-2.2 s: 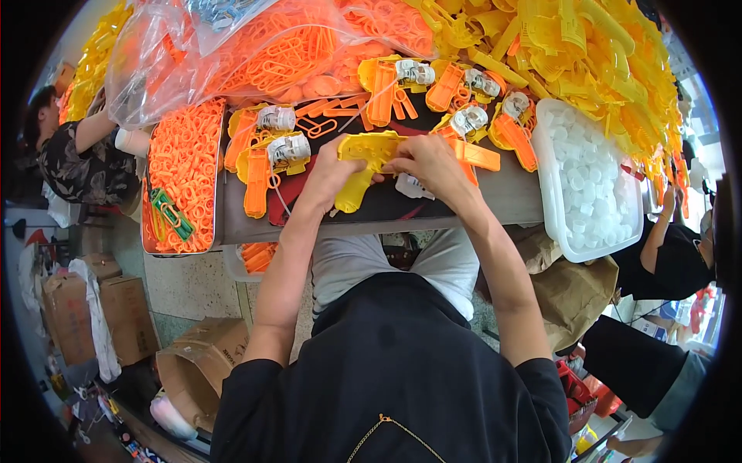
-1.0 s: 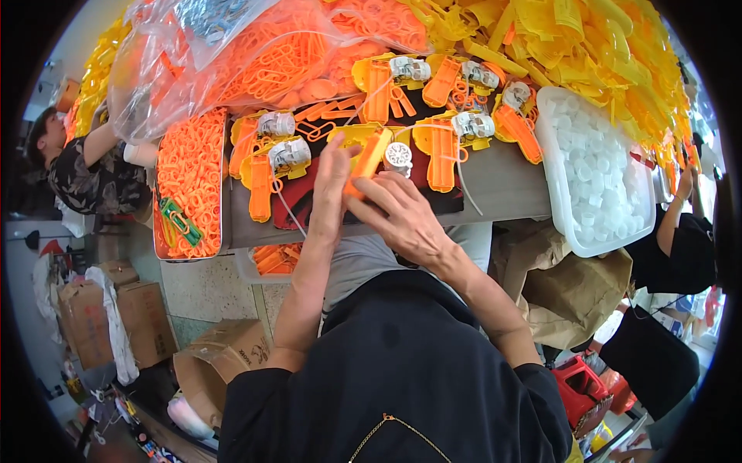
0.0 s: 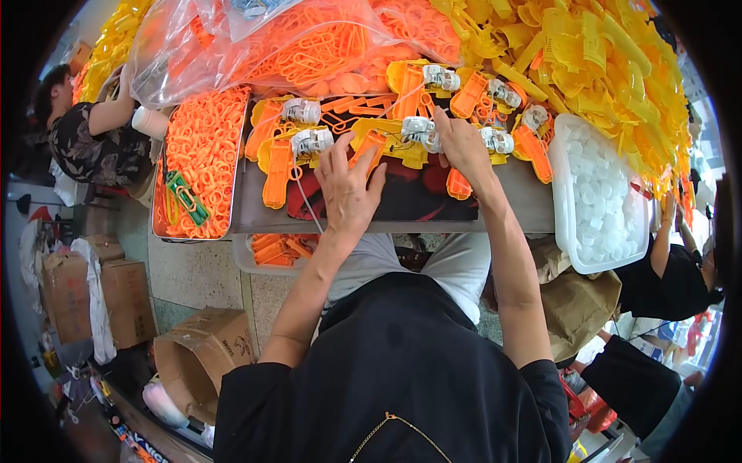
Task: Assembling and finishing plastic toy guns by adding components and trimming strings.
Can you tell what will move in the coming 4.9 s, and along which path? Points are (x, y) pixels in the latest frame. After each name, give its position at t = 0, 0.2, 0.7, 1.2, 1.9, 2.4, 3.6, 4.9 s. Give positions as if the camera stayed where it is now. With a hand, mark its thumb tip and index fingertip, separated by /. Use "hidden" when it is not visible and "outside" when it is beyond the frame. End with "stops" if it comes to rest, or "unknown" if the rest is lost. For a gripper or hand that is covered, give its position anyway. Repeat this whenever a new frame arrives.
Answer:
yellow toy gun shell: (385, 138) (385, 138) (385, 138) (385, 138) (385, 138) (385, 138) (395, 164) (382, 157)
orange plastic grip piece: (366, 154) (355, 167) (368, 170) (370, 151) (375, 151) (376, 152) (362, 180) hidden
white motor mechanism with tube: (421, 133) (423, 134) (426, 133) (431, 138) (422, 139) (416, 141) (417, 142) (384, 146)
left hand: (379, 167)/(375, 148) (401, 150)/(395, 141) (399, 126)/(389, 124) (373, 167)/(375, 148) (379, 168)/(378, 156) (379, 166)/(377, 155) (392, 154)/(400, 122) (381, 155)/(379, 125)
right hand: (435, 114)/(440, 137) (435, 111)/(440, 145) (435, 130)/(439, 117) (415, 132)/(430, 123) (407, 137)/(396, 125) (410, 137)/(400, 121) (404, 140)/(421, 132) (384, 171)/(388, 163)

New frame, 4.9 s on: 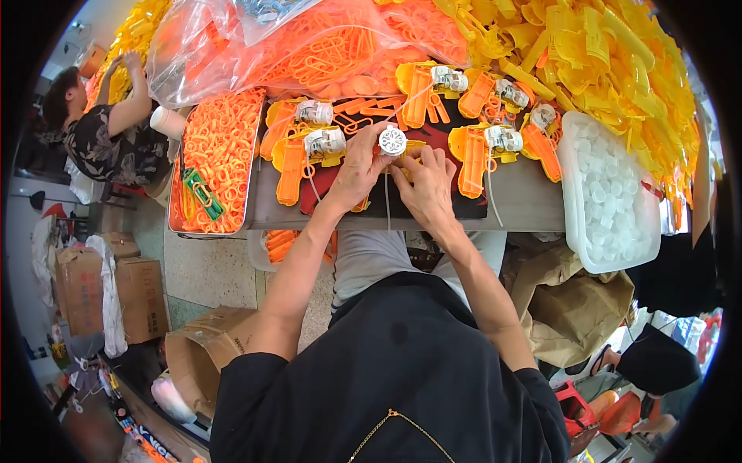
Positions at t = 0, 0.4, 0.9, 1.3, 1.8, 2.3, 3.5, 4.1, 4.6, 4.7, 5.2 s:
orange plastic grip piece: hidden hidden hidden hidden hidden (361, 184) (380, 180) (375, 167) (370, 157) (374, 163) (374, 163)
white motor mechanism with tube: (392, 142) (395, 142) (392, 145) (397, 148) (397, 145) (393, 138) (408, 152) (414, 155) (411, 140) stops
left hand: (392, 155)/(389, 125) (394, 153)/(393, 126) (391, 154)/(392, 127) (396, 157)/(397, 132) (393, 157)/(396, 130) (381, 149)/(390, 121) (390, 165)/(398, 143) (400, 168)/(405, 146) (390, 158)/(379, 141) (396, 171)/(382, 153) (383, 158)/(377, 152)
right hand: (395, 170)/(399, 163) (397, 170)/(406, 165) (399, 164)/(402, 160) (399, 180)/(405, 166) (409, 181)/(407, 132) (394, 178)/(416, 116) (408, 180)/(415, 136) (486, 116)/(486, 113) (446, 155)/(449, 149) (426, 185)/(435, 183) (432, 191)/(434, 174)

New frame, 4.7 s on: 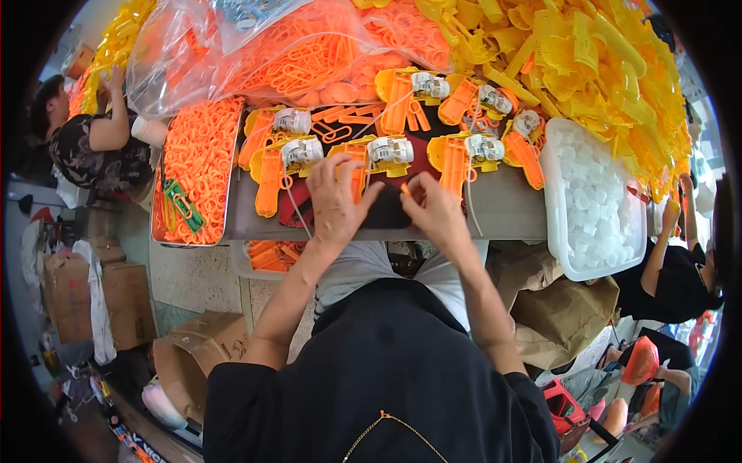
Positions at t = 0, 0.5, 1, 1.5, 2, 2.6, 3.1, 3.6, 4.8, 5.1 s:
small orange ring trigger: (406, 190) (404, 188) (400, 198) (372, 178) (361, 178) (374, 173) stops
yellow and orange toy gun assembly: (460, 156) (460, 156) (460, 156) (460, 156) (460, 156) (460, 156) (460, 156) (457, 154) (448, 172) (449, 174)
left hand: (374, 181)/(360, 163) (361, 167)/(355, 163) (365, 163)/(359, 155) (366, 159)/(358, 154) (363, 161)/(358, 148) (355, 176)/(365, 162) (365, 170)/(377, 157) (364, 186)/(371, 157) (175, 210)/(172, 209) (160, 204)/(155, 200)
right hand: (404, 194)/(414, 193) (410, 200)/(413, 183) (409, 212)/(405, 193) (379, 189)/(376, 171) (377, 197)/(372, 174) (390, 169)/(382, 143) (389, 170)/(389, 140) (432, 187)/(455, 159) (432, 217)/(433, 200) (430, 220)/(434, 204)

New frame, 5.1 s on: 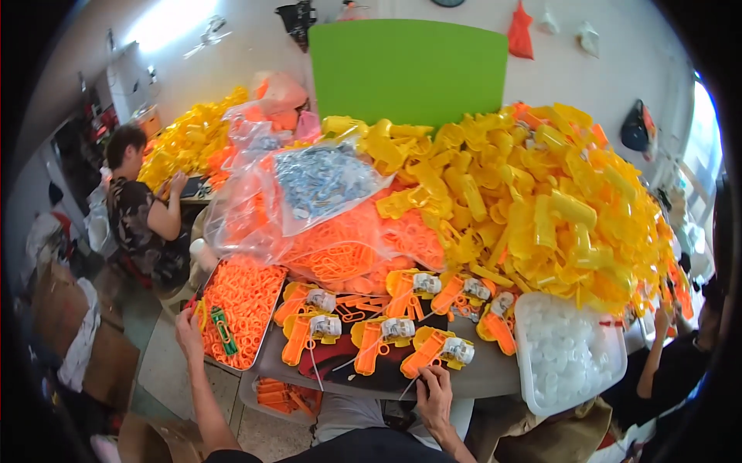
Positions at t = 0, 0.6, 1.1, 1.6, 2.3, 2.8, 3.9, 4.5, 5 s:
yellow and red handled scissors: (197, 306) (430, 376) (484, 421) (476, 421) (487, 399) (484, 397) (392, 415) (392, 412) (385, 409)
yellow and orange toy gun assembly: (497, 321) (497, 321) (497, 321) (482, 317) stops
left hand: (196, 316)/(192, 311) (408, 383)/(411, 369) (488, 374)/(504, 361) (471, 363)/(488, 357) (477, 370)/(478, 364) (478, 373)/(480, 366) (391, 381)/(390, 375) (375, 402)/(373, 397) (405, 369)/(406, 362)
right hand: (420, 383)/(423, 371) (418, 387)/(419, 372) (469, 426)/(469, 424) (466, 427)/(464, 427) (485, 397)/(472, 416) (483, 395)/(470, 415) (389, 413)/(376, 428) (396, 408)/(381, 430) (386, 402)/(373, 426)

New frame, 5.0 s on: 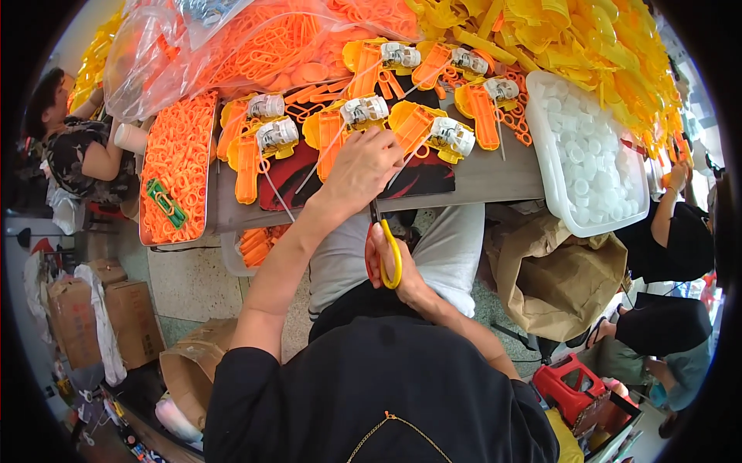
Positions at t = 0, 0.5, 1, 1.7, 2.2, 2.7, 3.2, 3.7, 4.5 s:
yellow and red handled scissors: (380, 231) (377, 253) (371, 246) (369, 244) (364, 246) (297, 246) (287, 249) (394, 175) (430, 139)
left hand: (396, 170)/(395, 160) (312, 194)/(306, 178) (312, 187)/(307, 178) (349, 206)/(345, 201) (323, 243)/(321, 240) (266, 215)/(263, 212) (261, 219)/(258, 218) (293, 203)/(292, 190) (423, 101)/(419, 100)
right hand: (379, 221)/(371, 258) (378, 246)/(370, 277) (365, 242)/(356, 269) (362, 242)/(362, 267) (355, 243)/(357, 267) (285, 243)/(304, 267) (279, 254)/(296, 258) (375, 177)/(384, 192) (439, 124)/(408, 158)

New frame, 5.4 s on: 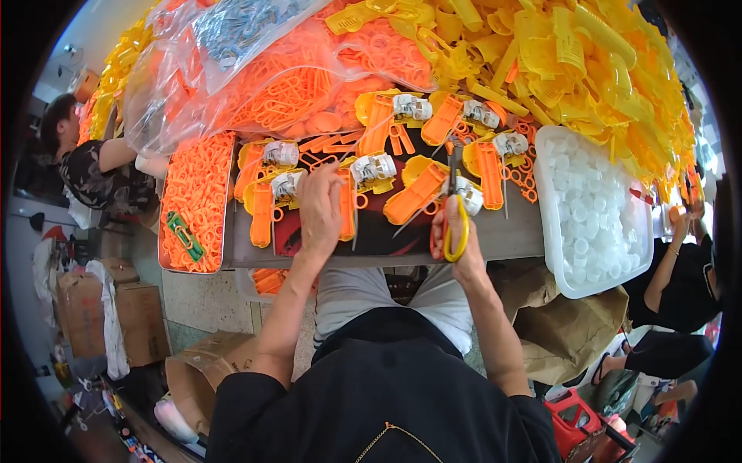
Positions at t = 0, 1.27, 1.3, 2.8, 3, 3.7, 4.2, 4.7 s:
yellow and red handled scissors: (453, 205) (391, 222) (391, 222) (362, 218) (368, 195) (329, 250) (339, 249) (314, 264)
yellow and orange toy gun assembly: (269, 199) (269, 199) (269, 199) (281, 200) (294, 194) (322, 189) stops
yellow and orange toy gun assembly: (261, 161) (261, 161) (261, 161) (261, 161) (261, 161) (261, 161) (273, 161) (262, 178)
left hand: (340, 183)/(339, 179) (366, 173)/(365, 164) (367, 174)/(367, 165) (292, 233)/(281, 207) (304, 225)/(295, 200) (262, 182)/(249, 160) (277, 187)/(268, 176) (261, 224)/(250, 208)
right hand: (458, 196)/(437, 223) (399, 204)/(381, 245) (397, 203)/(378, 244) (350, 213)/(353, 242) (362, 189)/(362, 221) (317, 251)/(329, 266) (327, 255)/(340, 274) (308, 260)/(312, 291)

